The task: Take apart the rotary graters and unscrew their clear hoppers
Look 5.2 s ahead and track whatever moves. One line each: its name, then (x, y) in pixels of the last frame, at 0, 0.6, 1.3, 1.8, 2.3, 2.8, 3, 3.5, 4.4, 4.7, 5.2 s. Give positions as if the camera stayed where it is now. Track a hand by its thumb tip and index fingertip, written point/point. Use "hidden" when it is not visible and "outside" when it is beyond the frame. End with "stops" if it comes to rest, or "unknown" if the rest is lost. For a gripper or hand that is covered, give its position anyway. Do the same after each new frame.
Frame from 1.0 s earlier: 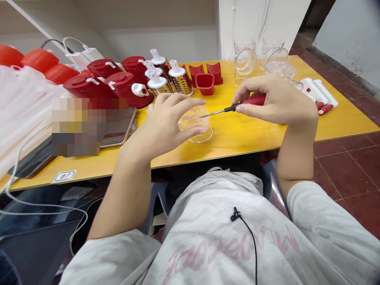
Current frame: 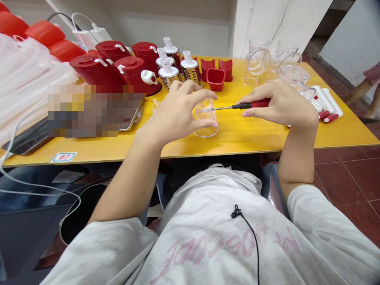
right hand: (242, 115)/(235, 110) (234, 113)/(242, 119) unknown

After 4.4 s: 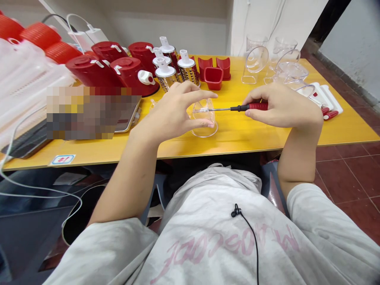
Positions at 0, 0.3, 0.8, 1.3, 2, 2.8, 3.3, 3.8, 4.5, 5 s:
right hand: (245, 116)/(245, 114) (241, 117)/(240, 108) (240, 121)/(240, 110) (239, 121)/(243, 109) (240, 120)/(246, 110) (242, 119)/(244, 111) (239, 119)/(243, 110) (240, 121)/(244, 110) (239, 122)/(245, 110) (241, 110)/(242, 112)

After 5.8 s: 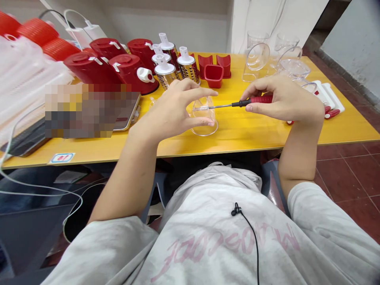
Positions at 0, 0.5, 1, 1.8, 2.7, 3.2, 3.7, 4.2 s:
red-handled screwdriver: (242, 103) (242, 104) (243, 105) (260, 100) (266, 96) (263, 97) (245, 111) (244, 114)
left hand: (217, 123)/(216, 98) (216, 124)/(216, 97) (215, 124)/(216, 97) (220, 109)/(215, 97) unknown
right hand: (241, 113)/(242, 107) (243, 117)/(243, 110) (244, 117)/(246, 109) (258, 114)/(264, 102) (260, 111)/(260, 100) (260, 110)/(265, 102) (244, 120)/(251, 120) (241, 125)/(249, 122)

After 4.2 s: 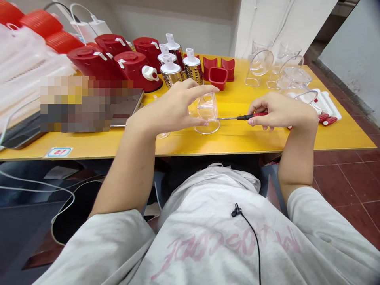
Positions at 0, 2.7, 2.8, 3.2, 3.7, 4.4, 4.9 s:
red-handled screwdriver: (246, 117) hidden (276, 90) (260, 96) (242, 110) stops
clear plastic grater hopper: (203, 110) (216, 97) (216, 97) (210, 102) (199, 108) stops
left hand: (209, 122)/(218, 90) (225, 120)/(222, 74) (226, 122)/(225, 76) (224, 120)/(220, 83) (212, 122)/(214, 87) stops

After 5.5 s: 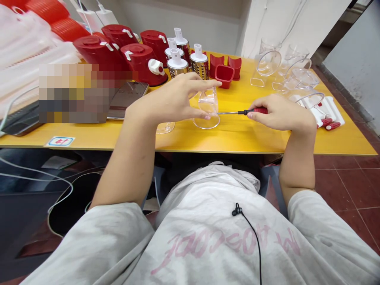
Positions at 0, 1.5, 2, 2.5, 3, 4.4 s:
right hand: (244, 117)/(250, 119) (246, 122)/(245, 115) (246, 123)/(242, 114) stops

